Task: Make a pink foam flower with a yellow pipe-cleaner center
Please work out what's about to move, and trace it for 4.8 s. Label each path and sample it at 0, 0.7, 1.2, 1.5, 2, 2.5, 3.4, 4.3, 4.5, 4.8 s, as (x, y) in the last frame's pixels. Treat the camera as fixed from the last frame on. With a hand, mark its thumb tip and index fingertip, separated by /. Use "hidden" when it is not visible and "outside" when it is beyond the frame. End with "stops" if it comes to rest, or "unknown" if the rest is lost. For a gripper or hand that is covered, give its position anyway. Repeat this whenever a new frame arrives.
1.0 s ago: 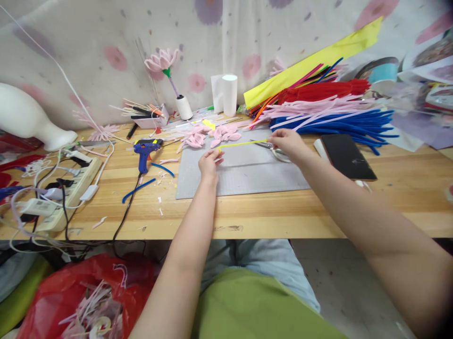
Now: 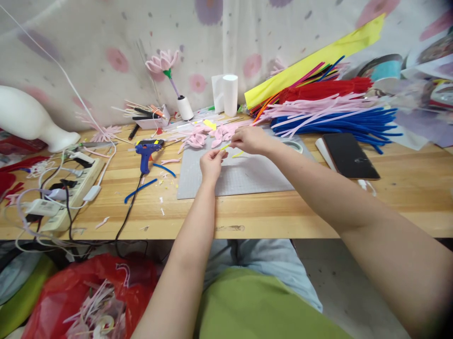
yellow pipe cleaner: (226, 148) (221, 151) (223, 150) (227, 153) (228, 148) (225, 154) (229, 154) (238, 153) (238, 157) (240, 163)
left hand: (225, 149)/(226, 151) (203, 150)/(206, 150) (210, 147)/(213, 150) (217, 146)/(217, 150) (217, 144)/(217, 149) (217, 143)/(220, 150) (236, 157)/(235, 158) (248, 163)/(245, 158) (249, 165)/(235, 148) (248, 168)/(227, 146)
right hand: (231, 145)/(232, 147) (227, 157)/(230, 158) (213, 163)/(216, 162) (223, 170)/(221, 164) (230, 161)/(232, 160) (220, 166)/(223, 164) (229, 145)/(230, 147) (255, 132)/(257, 133) (243, 148)/(240, 146) (238, 162)/(241, 164)

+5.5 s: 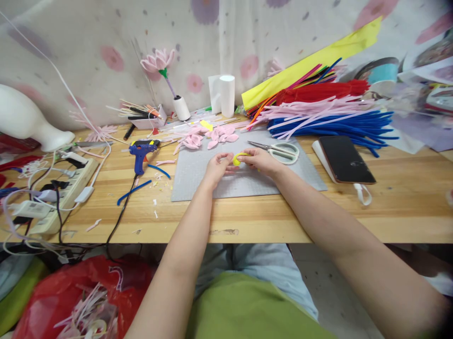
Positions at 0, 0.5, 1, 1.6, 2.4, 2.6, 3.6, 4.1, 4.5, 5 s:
yellow pipe cleaner: (236, 160) (237, 162) (233, 159) (228, 155) (231, 162) (230, 163) (220, 158) (224, 164) (225, 167) (222, 157)
left hand: (236, 154)/(233, 154) (242, 165)/(236, 167) (231, 155)/(226, 160) (224, 153)/(223, 159) (231, 156)/(229, 159) (233, 156)/(231, 160) (216, 150)/(217, 153) (224, 149)/(223, 153) stops
right hand: (236, 159)/(237, 161) (235, 156)/(239, 159) (232, 156)/(239, 159) (225, 153)/(230, 157) (226, 161)/(232, 163) (229, 157)/(235, 162) (224, 166)/(229, 169) (230, 163)/(230, 160) (228, 168)/(226, 169) (224, 168)/(223, 166)

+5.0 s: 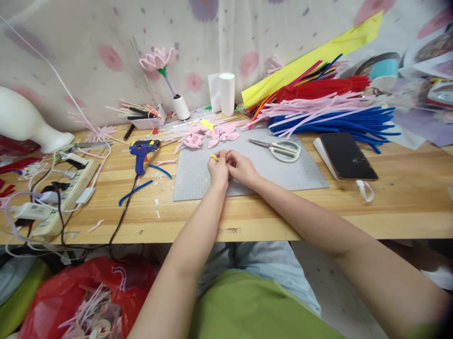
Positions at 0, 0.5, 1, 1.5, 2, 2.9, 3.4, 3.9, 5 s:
yellow pipe cleaner: (223, 155) (231, 159) (238, 155) (236, 161) (239, 158) (231, 161) (227, 159) (229, 160) (234, 161)
left hand: (225, 149)/(225, 152) (238, 160)/(239, 165) (242, 163)/(241, 166) (244, 164)/(243, 163) (244, 161)/(236, 148) (230, 155)/(230, 157) (224, 155)/(226, 156) (226, 152)/(227, 155) (232, 158)/(232, 160)
right hand: (225, 167)/(224, 164) (229, 158)/(231, 158) (237, 144)/(243, 146) (236, 157)/(240, 149) (238, 150)/(251, 142) (235, 158)/(237, 161) (226, 164)/(230, 169) (232, 155)/(235, 158) (232, 164)/(237, 165)

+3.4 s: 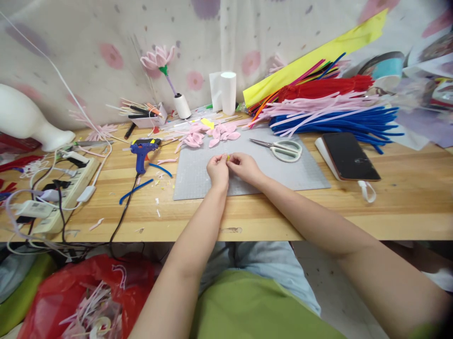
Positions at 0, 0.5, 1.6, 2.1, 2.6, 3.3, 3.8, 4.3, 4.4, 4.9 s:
left hand: (225, 155)/(227, 156) (228, 152)/(228, 154) (234, 157)/(234, 159) (231, 153)/(229, 155) (233, 156)/(232, 159) (229, 154)/(229, 157) (230, 153)/(230, 157) (235, 153)/(232, 157) (235, 153)/(233, 158) (234, 157)/(236, 159)
right hand: (227, 164)/(231, 169) (233, 154)/(236, 158) (233, 163)/(238, 164) (230, 158)/(237, 159) (235, 160)/(239, 164) (235, 159)/(234, 160) (232, 157)/(233, 160) (236, 154)/(238, 157) (235, 156)/(238, 157) (233, 158)/(237, 159)

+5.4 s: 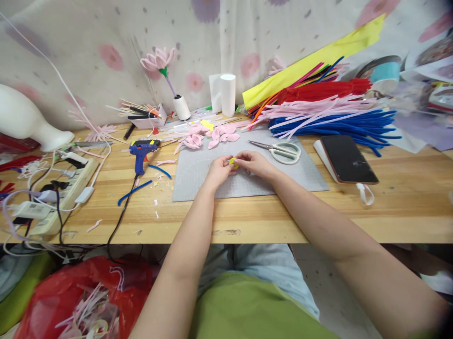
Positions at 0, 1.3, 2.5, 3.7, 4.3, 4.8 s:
left hand: (237, 164)/(235, 156) (235, 152)/(235, 156) (238, 160)/(235, 161) (232, 158)/(228, 158) (233, 152)/(231, 157) (237, 161)/(233, 165)
right hand: (231, 161)/(234, 163) (233, 157)/(241, 160) (236, 153)/(240, 155) (233, 158)/(238, 161) (233, 159)/(237, 162) (232, 166)/(238, 167)

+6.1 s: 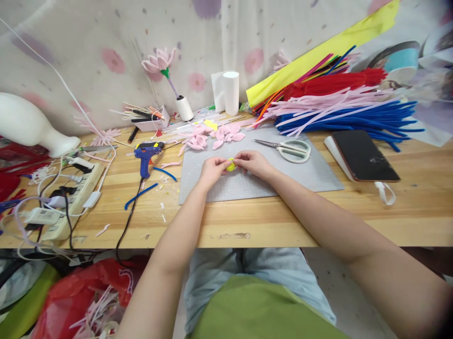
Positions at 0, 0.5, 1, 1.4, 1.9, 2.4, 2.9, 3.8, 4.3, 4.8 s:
yellow pipe cleaner: (231, 167) (228, 159) (230, 161) (231, 162) (232, 165) (228, 164) (229, 166) (157, 148) (125, 167) (149, 151)
blue hot glue gun: (146, 153) (146, 153) (146, 153) (146, 153) (146, 153) (146, 153) (146, 153) (146, 153) (146, 153) (191, 151)
left hand: (234, 160)/(230, 162) (229, 157)/(226, 159) (232, 157)/(228, 160) (233, 158)/(229, 161) (237, 162)/(230, 164) (231, 158)/(226, 161) (231, 160)/(225, 163) (152, 143)/(150, 149) (120, 162)/(122, 168) (146, 149)/(144, 154)
right hand: (229, 162)/(234, 163) (227, 165)/(233, 166) (227, 165)/(235, 167) (227, 168)/(234, 167) (233, 160)/(236, 162) (233, 163)/(232, 164) (235, 159)/(234, 160) (226, 168)/(223, 167) (153, 169)/(153, 164) unknown

